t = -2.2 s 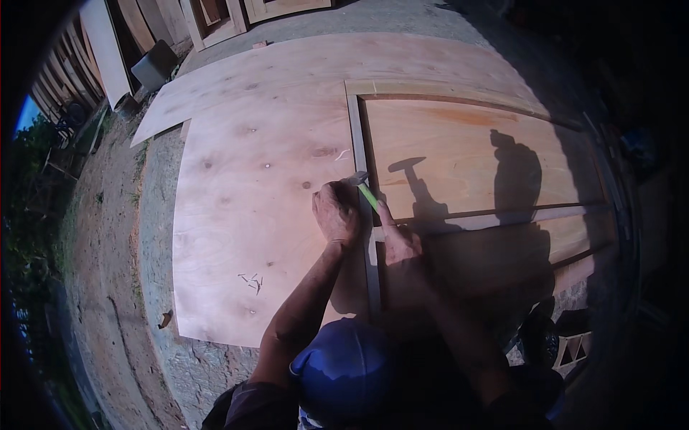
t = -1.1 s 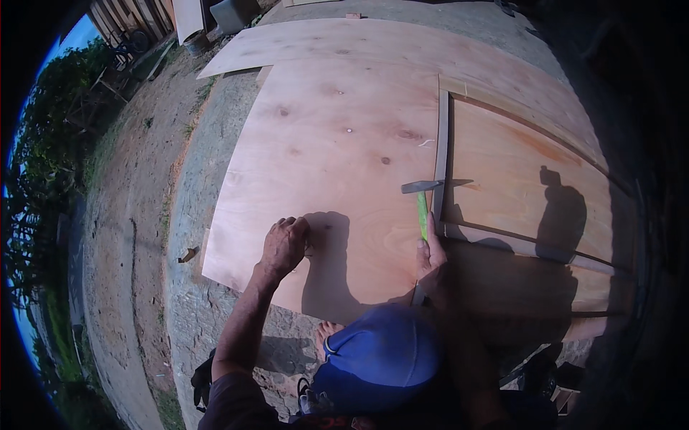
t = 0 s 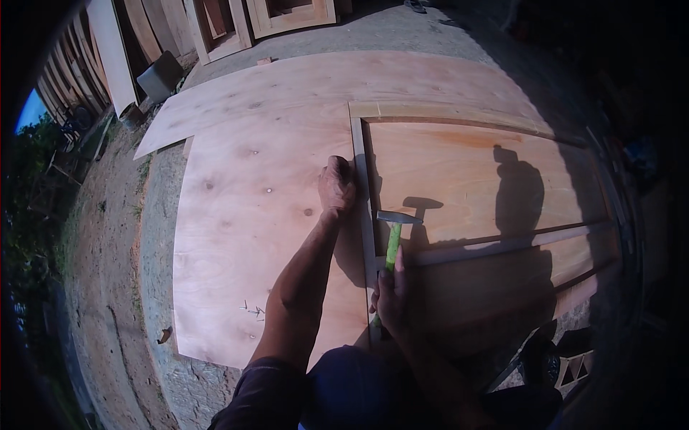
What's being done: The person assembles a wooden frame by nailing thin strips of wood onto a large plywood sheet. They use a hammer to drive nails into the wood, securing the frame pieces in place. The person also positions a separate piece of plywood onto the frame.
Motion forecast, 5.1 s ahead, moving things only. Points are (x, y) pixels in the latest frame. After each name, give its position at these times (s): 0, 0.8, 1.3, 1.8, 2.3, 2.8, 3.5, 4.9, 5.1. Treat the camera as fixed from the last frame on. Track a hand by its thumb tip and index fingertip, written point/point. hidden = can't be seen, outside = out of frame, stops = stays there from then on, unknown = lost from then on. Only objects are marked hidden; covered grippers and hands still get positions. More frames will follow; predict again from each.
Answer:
green-handled hammer: (394, 241) (370, 167) (362, 159) (357, 144) (358, 169) (361, 204) (372, 202) (369, 131) (357, 124)
left hand: (348, 174)/(344, 166) (353, 168)/(348, 163) (350, 171)/(344, 165) (341, 173)/(334, 157) (337, 170)/(334, 159) (236, 284)/(234, 278) (248, 266)/(246, 264) (348, 131)/(339, 130) (347, 131)/(340, 130)
right hand: (383, 272)/(396, 249) (385, 202)/(382, 169) (386, 202)/(380, 166) (378, 189)/(375, 149) (381, 206)/(373, 173) (360, 232)/(367, 204) (364, 235)/(380, 207) (379, 161)/(383, 135) (378, 155)/(373, 132)

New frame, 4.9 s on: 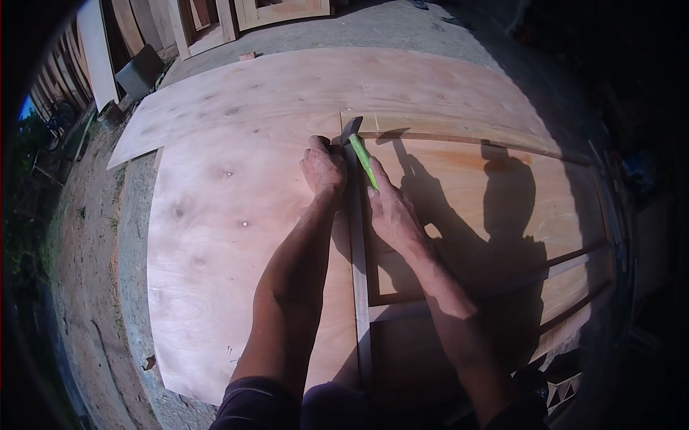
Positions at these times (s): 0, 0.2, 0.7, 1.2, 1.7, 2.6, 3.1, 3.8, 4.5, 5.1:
green-handled hammer: (362, 155) (348, 144) (353, 143) (343, 147) (356, 134) (348, 211) (407, 256) (444, 310) (439, 331) (419, 336)
left hand: (336, 148)/(326, 146) (334, 149)/(327, 147) (337, 150)/(326, 143) (330, 147)/(316, 140) (324, 155)/(316, 142) (233, 362)/(230, 357) (256, 358)/(257, 349) (252, 348)/(253, 342) (323, 315)/(323, 310) (350, 319)/(348, 319)
right hand: (373, 193)/(379, 160) (372, 184)/(366, 154) (380, 181)/(369, 145) (372, 190)/(362, 154) (373, 194)/(369, 154) (347, 248)/(355, 215) (415, 301)/(419, 252) (440, 347)/(451, 311) (434, 369)/(447, 332) (419, 372)/(427, 339)

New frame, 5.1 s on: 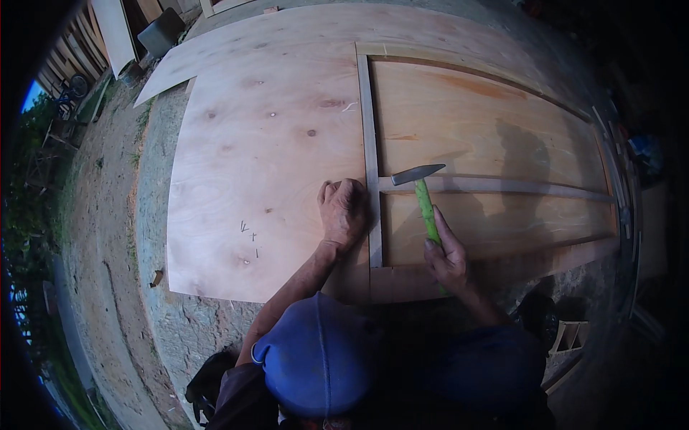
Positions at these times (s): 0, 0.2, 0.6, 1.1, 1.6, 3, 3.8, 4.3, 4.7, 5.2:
green-handled hammer: (425, 203) (409, 201) (381, 197) (376, 196) (379, 202) (417, 218) (383, 209) (399, 204) (385, 214) (408, 217)
small metal nail: hidden hidden hidden hidden hidden hidden (385, 256) (386, 242) (378, 247) hidden
left hand: (361, 195)/(360, 192) (359, 196)/(357, 192) (358, 199)/(355, 190) (353, 201)/(348, 189) (353, 205)/(352, 190) (257, 256)/(256, 251) (383, 259)/(377, 251) (383, 247)/(370, 241) (376, 250)/(362, 242) (359, 252)/(354, 248)
right hand: (428, 245)/(434, 209) (423, 241)/(425, 204) (422, 241)/(403, 206) (420, 236)/(399, 206) (416, 238)/(400, 212) (431, 252)/(429, 222) (390, 258)/(392, 251) (393, 240)/(392, 247) (383, 242)/(381, 252) (416, 262)/(413, 232)

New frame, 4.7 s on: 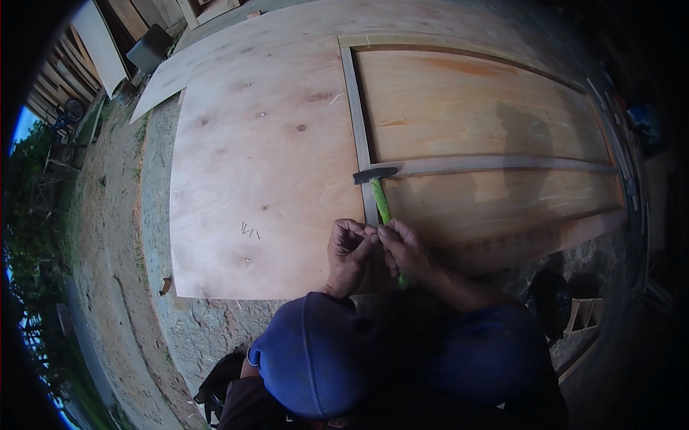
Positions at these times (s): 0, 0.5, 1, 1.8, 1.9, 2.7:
green-handled hammer: (381, 200) (404, 201) (385, 241) (374, 241) (374, 244) (381, 247)
left hand: (374, 237)/(360, 230) (360, 241)/(353, 237) (359, 242)/(355, 237) (354, 243)/(344, 227) (356, 243)/(346, 228) (350, 243)/(350, 228)
right hand: (382, 228)/(380, 239) (416, 245)/(411, 215) (431, 268)/(408, 244) (423, 263)/(401, 245) (425, 264)/(404, 245) (427, 265)/(408, 242)

